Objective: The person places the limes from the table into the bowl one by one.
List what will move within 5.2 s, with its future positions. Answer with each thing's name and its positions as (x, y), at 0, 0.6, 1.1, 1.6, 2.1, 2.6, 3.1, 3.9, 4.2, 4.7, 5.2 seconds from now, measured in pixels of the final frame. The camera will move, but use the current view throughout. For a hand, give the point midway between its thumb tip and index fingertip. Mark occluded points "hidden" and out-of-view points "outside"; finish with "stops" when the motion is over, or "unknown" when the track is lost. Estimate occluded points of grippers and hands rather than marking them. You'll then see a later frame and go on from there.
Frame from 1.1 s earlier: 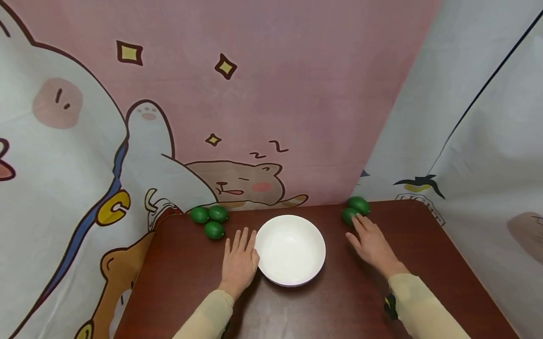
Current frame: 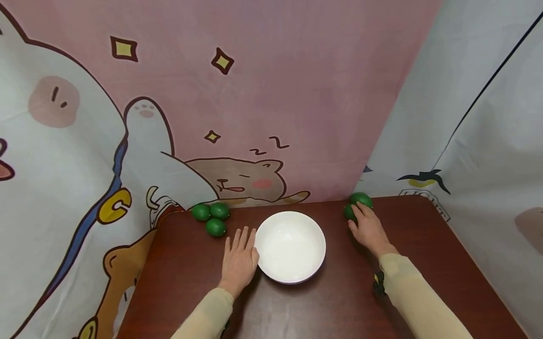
green lime: (354, 212) (354, 213) (352, 216) (351, 222) (349, 226) (349, 227) (348, 228) (343, 224) (335, 222) (327, 225) (316, 232)
right hand: (358, 213) (359, 213) (358, 217) (357, 223) (356, 228) (357, 229) (356, 230) (350, 222) (342, 222) (333, 226) (321, 233)

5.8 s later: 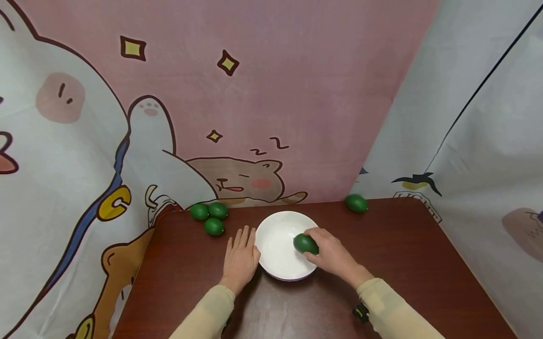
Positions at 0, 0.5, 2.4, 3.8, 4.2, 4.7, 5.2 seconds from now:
green lime: (306, 244) (303, 252) (302, 260) (300, 255) stops
right hand: (310, 245) (307, 254) (305, 259) (313, 248) (320, 242) (326, 236) (332, 230)

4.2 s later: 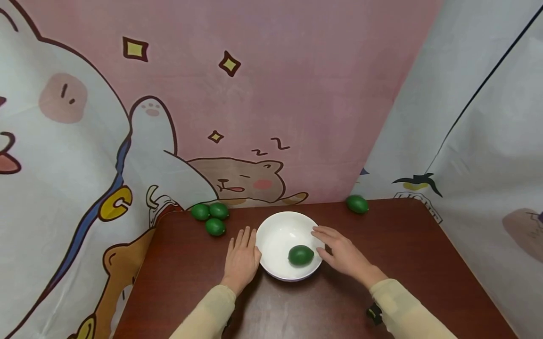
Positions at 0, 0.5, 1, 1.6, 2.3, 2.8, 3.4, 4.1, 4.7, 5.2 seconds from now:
right hand: (321, 242) (326, 236) (333, 231) (337, 229) (351, 222) (359, 217) (363, 212) (360, 206) stops

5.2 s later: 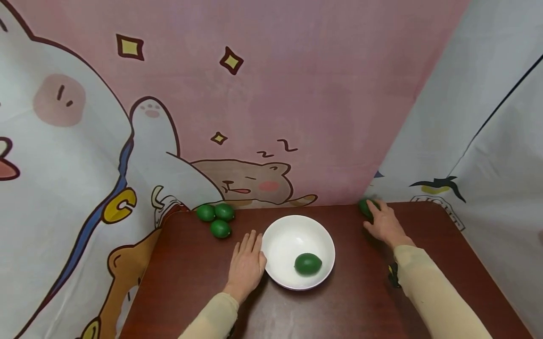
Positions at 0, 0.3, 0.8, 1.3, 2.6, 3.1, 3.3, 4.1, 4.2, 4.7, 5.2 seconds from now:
green lime: (369, 207) (369, 209) (368, 211) (365, 216) (361, 227) (359, 232) (358, 236) (355, 243) stops
right hand: (373, 211) (373, 210) (373, 212) (373, 216) (368, 226) (366, 232) (364, 235) (360, 241) stops

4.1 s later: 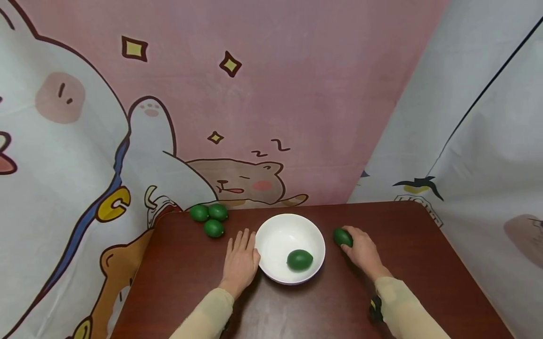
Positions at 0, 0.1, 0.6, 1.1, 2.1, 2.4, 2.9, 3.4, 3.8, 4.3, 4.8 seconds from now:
green lime: (344, 238) (344, 239) (341, 244) (341, 240) (340, 232) (338, 232) (338, 230) (335, 228) (333, 227) (328, 227) (322, 228)
right hand: (349, 237) (348, 238) (346, 243) (347, 239) (345, 231) (344, 230) (342, 229) (340, 227) (337, 227) (332, 228) (327, 228)

